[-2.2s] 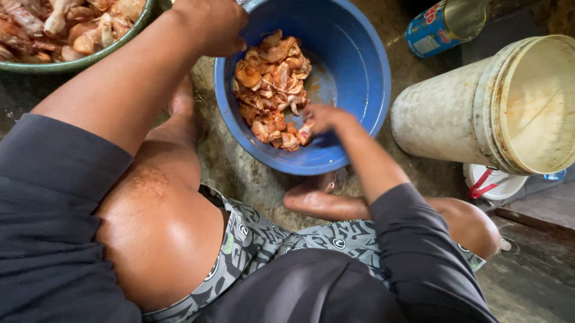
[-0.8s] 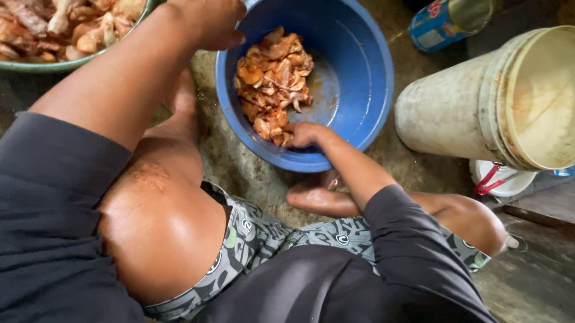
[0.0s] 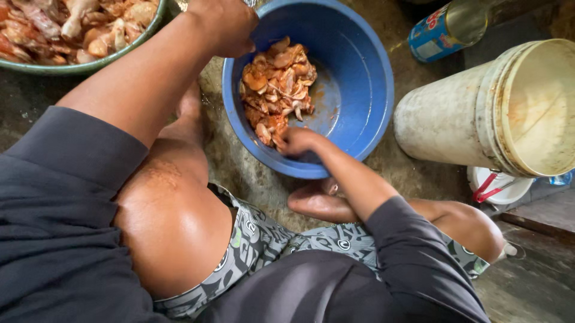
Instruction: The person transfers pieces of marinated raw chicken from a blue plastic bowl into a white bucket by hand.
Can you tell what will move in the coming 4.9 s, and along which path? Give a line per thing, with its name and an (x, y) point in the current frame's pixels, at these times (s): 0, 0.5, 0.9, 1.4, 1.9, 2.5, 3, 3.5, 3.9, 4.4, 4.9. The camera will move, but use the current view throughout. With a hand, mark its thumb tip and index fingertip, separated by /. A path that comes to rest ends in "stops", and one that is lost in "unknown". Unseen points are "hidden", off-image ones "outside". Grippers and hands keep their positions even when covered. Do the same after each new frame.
marinated chicken piece: (281, 140) (530, 116) hidden hidden hidden hidden hidden hidden hidden hidden hidden
marinated chicken piece: hidden (294, 143) (294, 143) (306, 130) (301, 148) (506, 127) hidden hidden hidden hidden hidden
marinated chicken piece: hidden hidden hidden hidden hidden hidden hidden (301, 140) (278, 139) (483, 118) hidden
right hand: (279, 148)/(285, 144) (513, 127)/(520, 102) (374, 109)/(377, 89) (303, 133)/(298, 129) (303, 155)/(301, 146) (516, 146)/(508, 130) (352, 116)/(349, 104) (302, 147)/(302, 144) (276, 148)/(274, 136) (479, 134)/(471, 125) (337, 117)/(337, 102)

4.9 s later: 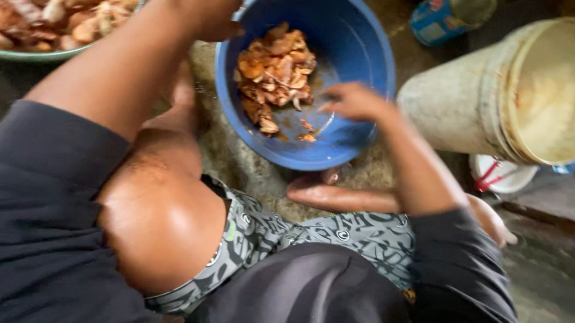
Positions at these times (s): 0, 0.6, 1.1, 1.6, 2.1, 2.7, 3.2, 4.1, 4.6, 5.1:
marinated chicken piece: (269, 127) (303, 123) (291, 139) (566, 96) hidden hidden hidden hidden hidden hidden
pale marinated chicken wing: hidden hidden hidden hidden hidden (329, 78) (329, 78) (329, 78) (316, 82) (276, 89)
right hand: (330, 108)/(329, 92) (294, 125)/(297, 123) (295, 148)/(289, 140) (561, 116)/outside (253, 94)/(250, 56) (334, 115)/(331, 107) (321, 111)/(319, 95) (431, 74)/(446, 53) (315, 88)/(314, 81) (286, 95)/(282, 93)

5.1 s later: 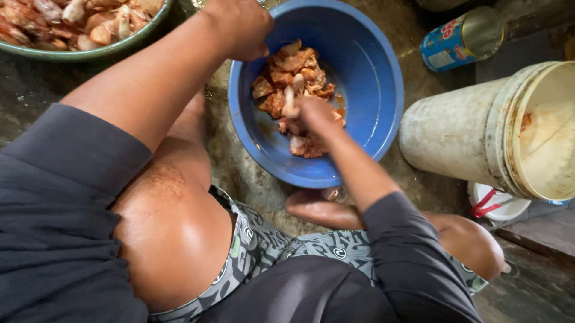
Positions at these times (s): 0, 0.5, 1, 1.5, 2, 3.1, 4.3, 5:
pale marinated chicken wing: (291, 104) (366, 110) (549, 143) hidden hidden hidden hidden hidden
marinated chicken piece: hidden hidden hidden (307, 121) (328, 117) hidden hidden hidden
left hand: (261, 55)/(252, 38) (266, 49)/(260, 32) (259, 50)/(250, 30) (261, 53)/(254, 36) (262, 54)/(257, 37) (260, 55)/(254, 35) (266, 57)/(266, 37) (268, 51)/(265, 31)
right hand: (299, 110)/(295, 107) (367, 130)/(362, 115) (549, 125)/outside (308, 126)/(305, 115) (336, 136)/(332, 117) (337, 120)/(344, 101) (345, 134)/(341, 128) (334, 145)/(325, 134)

